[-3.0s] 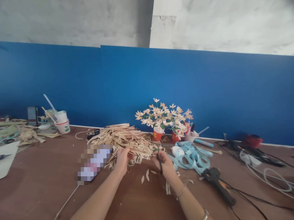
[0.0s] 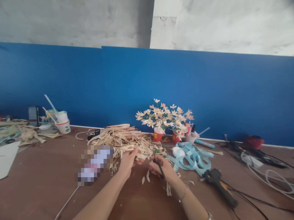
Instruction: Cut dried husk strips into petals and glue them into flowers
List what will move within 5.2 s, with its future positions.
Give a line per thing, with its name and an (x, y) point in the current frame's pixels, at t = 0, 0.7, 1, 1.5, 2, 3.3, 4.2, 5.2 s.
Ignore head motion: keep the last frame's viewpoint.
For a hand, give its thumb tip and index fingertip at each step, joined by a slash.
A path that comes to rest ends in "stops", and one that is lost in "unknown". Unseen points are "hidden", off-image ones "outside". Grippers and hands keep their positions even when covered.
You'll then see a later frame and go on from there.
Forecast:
black-handled scissors: (158, 163) (151, 167) (151, 166) (151, 168) (151, 168) (151, 173) stops
long dried husk strip: (136, 153) (129, 148) (128, 148) stops
right hand: (150, 163)/(151, 161) (146, 171)/(149, 177) (146, 171)/(150, 177) (146, 173)/(149, 179) (145, 175)/(149, 179) (147, 181)/(151, 185) (148, 184)/(151, 186) (147, 182)/(151, 183)

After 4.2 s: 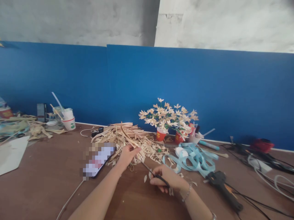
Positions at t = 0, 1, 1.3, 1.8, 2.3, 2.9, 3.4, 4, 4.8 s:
long dried husk strip: (130, 142) (130, 144) (130, 145) (129, 147) (129, 151) stops
right hand: (150, 182)/(153, 185) (150, 180)/(153, 182) (149, 180)/(152, 181) (149, 178)/(152, 180) (148, 175)/(152, 177) (149, 174)/(152, 176) (148, 175)/(151, 175) (151, 175)/(151, 174) (155, 173)/(154, 175)

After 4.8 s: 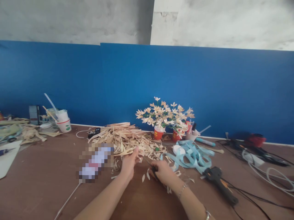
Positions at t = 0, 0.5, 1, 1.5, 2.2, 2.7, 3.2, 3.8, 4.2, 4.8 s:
black-handled scissors: (153, 168) (154, 167) (154, 165) (163, 154) (160, 153) (160, 157) (157, 158) (144, 156) (136, 152) hidden
right hand: (153, 172)/(152, 174) (155, 169)/(153, 171) (158, 168)/(154, 168) (161, 154)/(160, 152) (158, 156)/(159, 155) (158, 160)/(162, 155) (158, 163)/(160, 155) (161, 157)/(157, 153) (169, 158)/(165, 159) (156, 158)/(152, 155)

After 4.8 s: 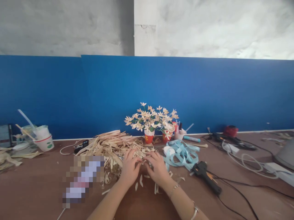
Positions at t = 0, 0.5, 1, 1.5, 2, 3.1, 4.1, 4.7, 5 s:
small cut husk petal: (147, 177) (147, 177) (147, 177) (147, 177) (147, 177) (147, 177) (143, 168) stops
left hand: (139, 161)/(142, 163) (140, 163)/(143, 165) (141, 163)/(142, 168) (140, 163)/(142, 164) (140, 164)/(140, 168) (139, 166)/(139, 169) (139, 169)/(142, 171) (140, 168)/(142, 170) (139, 168)/(143, 166)
right hand: (148, 162)/(144, 160) (148, 163)/(145, 164) (147, 162)/(145, 164) (147, 163)/(144, 163) (147, 163)/(145, 166) (151, 167)/(150, 171) (148, 171)/(145, 171) (145, 166)/(146, 171) (145, 164)/(146, 169)

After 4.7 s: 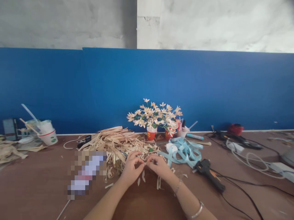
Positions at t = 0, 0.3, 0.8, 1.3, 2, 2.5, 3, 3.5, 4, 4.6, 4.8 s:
slender cut husk petal: (143, 176) (143, 176) (143, 176) (143, 176) (143, 176) (143, 176) (143, 176) (146, 169) (146, 162) (142, 161) (143, 160)
left hand: (142, 164)/(144, 166) (142, 164)/(145, 162) (141, 164)/(143, 165) (141, 163)/(143, 167) (140, 161)/(142, 163) (140, 162)/(141, 166) (137, 161)/(138, 163) (137, 160)/(138, 161) (135, 165)/(137, 165) (139, 163)/(141, 165) (138, 164)/(142, 163)
right hand: (148, 163)/(148, 167) (147, 161)/(148, 166) (148, 162)/(148, 166) (148, 163)/(147, 167) (149, 160)/(146, 159) (148, 161)/(146, 164) (148, 164)/(144, 165) (147, 170)/(146, 172) (148, 165)/(145, 166) (147, 163)/(144, 164) (147, 162)/(145, 163)

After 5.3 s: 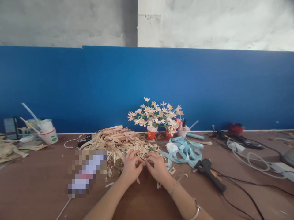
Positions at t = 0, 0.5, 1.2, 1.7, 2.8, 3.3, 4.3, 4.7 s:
left hand: (140, 163)/(142, 164) (141, 162)/(143, 163) (141, 163)/(143, 165) (139, 161)/(141, 165) (140, 164)/(141, 167) (132, 165)/(136, 166) (140, 162)/(143, 164) (140, 162)/(142, 165)

